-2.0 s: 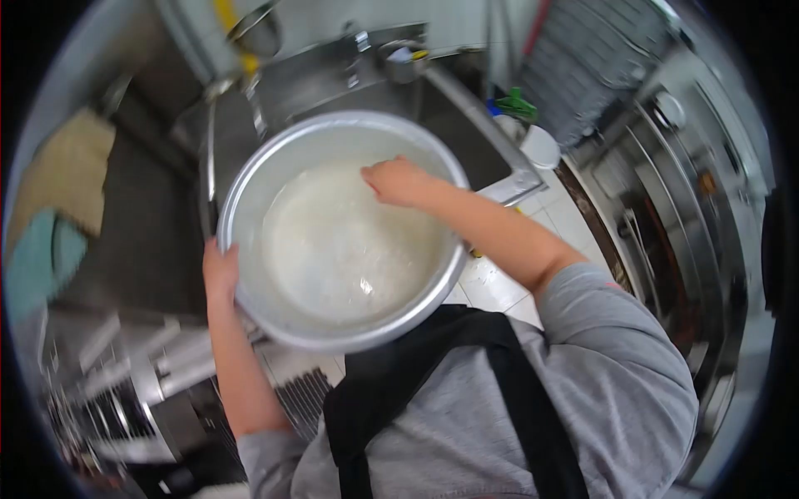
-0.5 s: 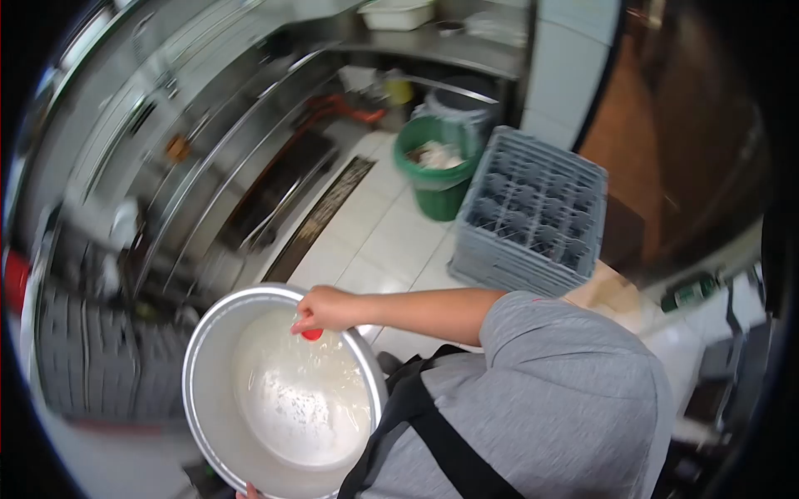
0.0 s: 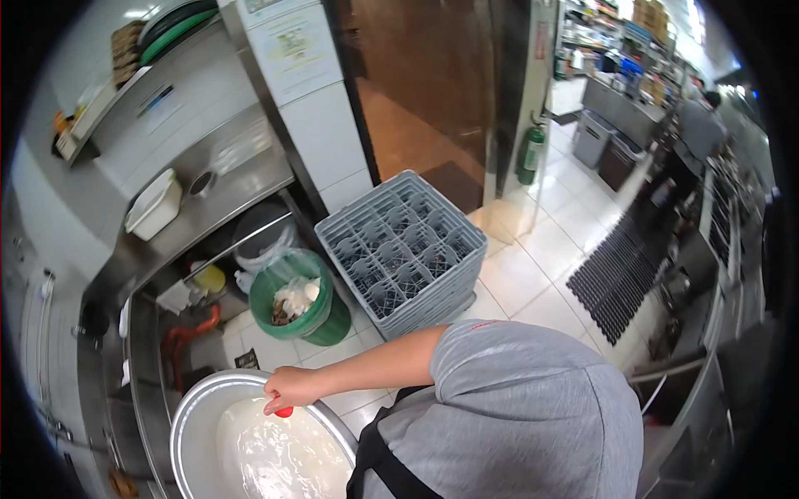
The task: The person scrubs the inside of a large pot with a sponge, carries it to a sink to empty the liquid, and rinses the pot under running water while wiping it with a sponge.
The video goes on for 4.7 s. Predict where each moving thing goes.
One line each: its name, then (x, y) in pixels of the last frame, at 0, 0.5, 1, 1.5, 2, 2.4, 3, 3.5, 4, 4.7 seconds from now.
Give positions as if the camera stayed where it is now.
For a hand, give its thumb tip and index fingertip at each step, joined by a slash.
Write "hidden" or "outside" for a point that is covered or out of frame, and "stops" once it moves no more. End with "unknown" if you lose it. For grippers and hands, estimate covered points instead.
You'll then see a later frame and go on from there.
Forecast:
large metal pot: outside (184, 439) (128, 384) (99, 374) (87, 354) (87, 351) (84, 341) (83, 332) (83, 338) (106, 348)
red sponge: (279, 444) (184, 380) (140, 337) (111, 340) (108, 339) (117, 347) (118, 348) (116, 345) (114, 342) (114, 318)

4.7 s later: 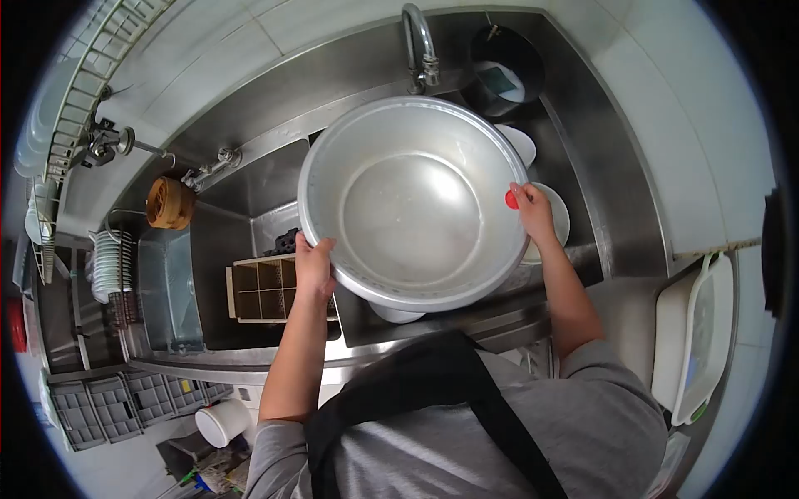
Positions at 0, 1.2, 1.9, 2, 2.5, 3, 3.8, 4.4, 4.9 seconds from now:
red sponge: (512, 198) (441, 169) (423, 188) (412, 204) (399, 211) (411, 169) (391, 208) (370, 163) (348, 197)
left hand: (332, 239)/(321, 228) (342, 225)/(331, 216) (342, 228)/(332, 221) (343, 229)/(332, 222) (351, 243)/(338, 233) (353, 251)/(338, 242) stops
right hand: (512, 185)/(517, 199) (437, 169)/(441, 167) (426, 184)/(426, 183) (418, 188)/(420, 186) (405, 197)/(410, 197) (405, 175)/(408, 178) (399, 199)/(396, 187) (368, 170)/(372, 166) (356, 188)/(355, 191)

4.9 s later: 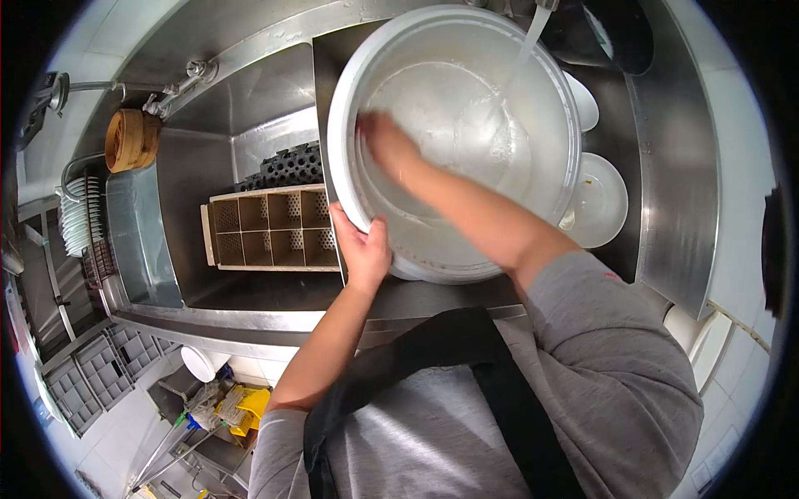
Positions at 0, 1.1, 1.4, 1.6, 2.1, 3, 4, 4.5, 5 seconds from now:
red sponge: (365, 124) (407, 58) (507, 124) (448, 53) (462, 47) (443, 159) (427, 174) (431, 110) (409, 108)
left hand: (379, 216)/(358, 200) (388, 213)/(363, 198) (389, 211)/(366, 198) (391, 210)/(367, 197) (393, 211)/(368, 198) (391, 213)/(366, 201) (391, 221)/(363, 207) stops
right hand: (378, 114)/(374, 117) (414, 67)/(417, 61) (507, 123)/(507, 115) (461, 71)/(458, 66) (469, 71)/(468, 64) (449, 159)/(453, 152) (431, 177)/(431, 171) (434, 120)/(435, 117) (421, 102)/(419, 107)

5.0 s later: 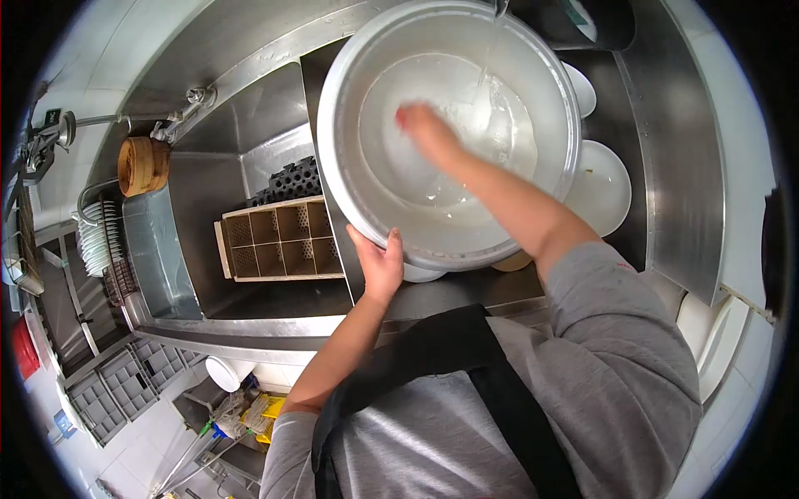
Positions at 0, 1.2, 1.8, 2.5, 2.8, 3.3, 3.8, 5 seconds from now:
red sponge: (402, 116) (371, 131) (405, 130) (385, 82) (439, 51) (439, 124) (455, 115) (452, 155)
right hand: (413, 109)/(412, 114) (379, 128)/(376, 125) (408, 122)/(409, 118) (391, 79)/(394, 72) (438, 57)/(441, 54) (445, 115)/(448, 111) (461, 114)/(460, 117) (464, 152)/(463, 143)

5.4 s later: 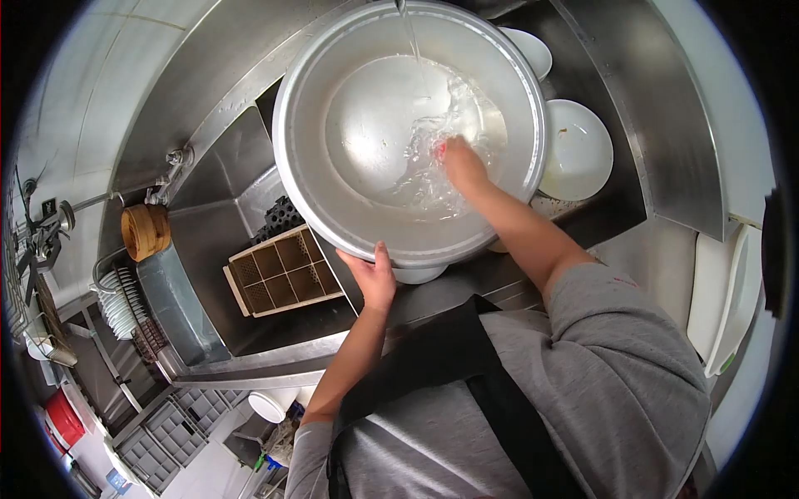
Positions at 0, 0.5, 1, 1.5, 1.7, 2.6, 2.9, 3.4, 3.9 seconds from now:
red sponge: (442, 150) (459, 107) (465, 146) (470, 190) (471, 209) (440, 74) (413, 65) (332, 110) (513, 95)
right hand: (449, 143)/(452, 139) (464, 114)/(464, 108) (438, 212)/(441, 210) (508, 103)/(492, 87) (483, 215)/(479, 210) (439, 72)/(438, 67) (425, 67)/(423, 60) (337, 114)/(335, 113) (503, 101)/(511, 91)

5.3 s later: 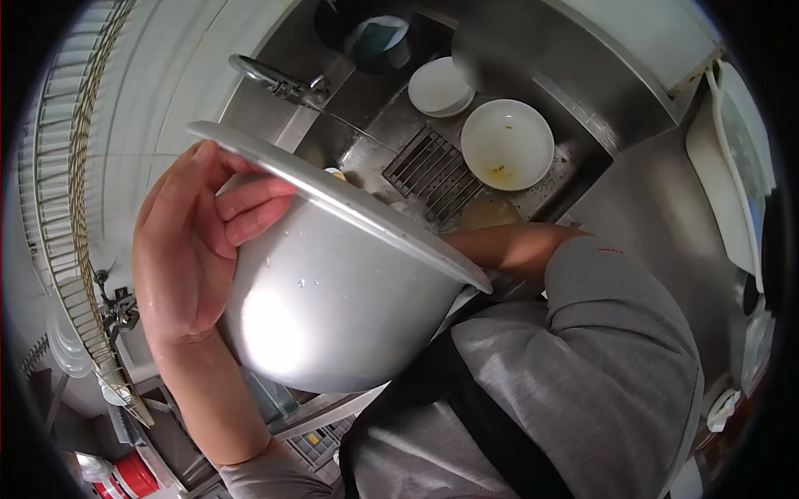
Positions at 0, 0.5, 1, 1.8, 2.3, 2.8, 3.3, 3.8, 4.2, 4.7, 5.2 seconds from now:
large metal pot: (340, 268) (322, 270) (364, 208) (371, 202) (372, 201) stops
red sponge: hidden (393, 215) (418, 96) (391, 127) (402, 174) (415, 179) (410, 189) (413, 208) (358, 203) (345, 200) (412, 173)
left hand: (193, 151)/(243, 148) (162, 247)/(195, 209) (328, 303)/(330, 295) (388, 286)/(382, 279) (387, 286)/(380, 279) (390, 286)/(384, 279) stops
right hand: (379, 251)/(388, 237) (383, 221)/(395, 212) (405, 104)/(421, 89) (390, 141)/(390, 121) (399, 184)/(403, 182) (418, 186)/(417, 181) (416, 191)/(413, 184) (414, 201)/(413, 195) (362, 189)/(362, 188) (347, 201)/(351, 201) (416, 169)/(419, 163)

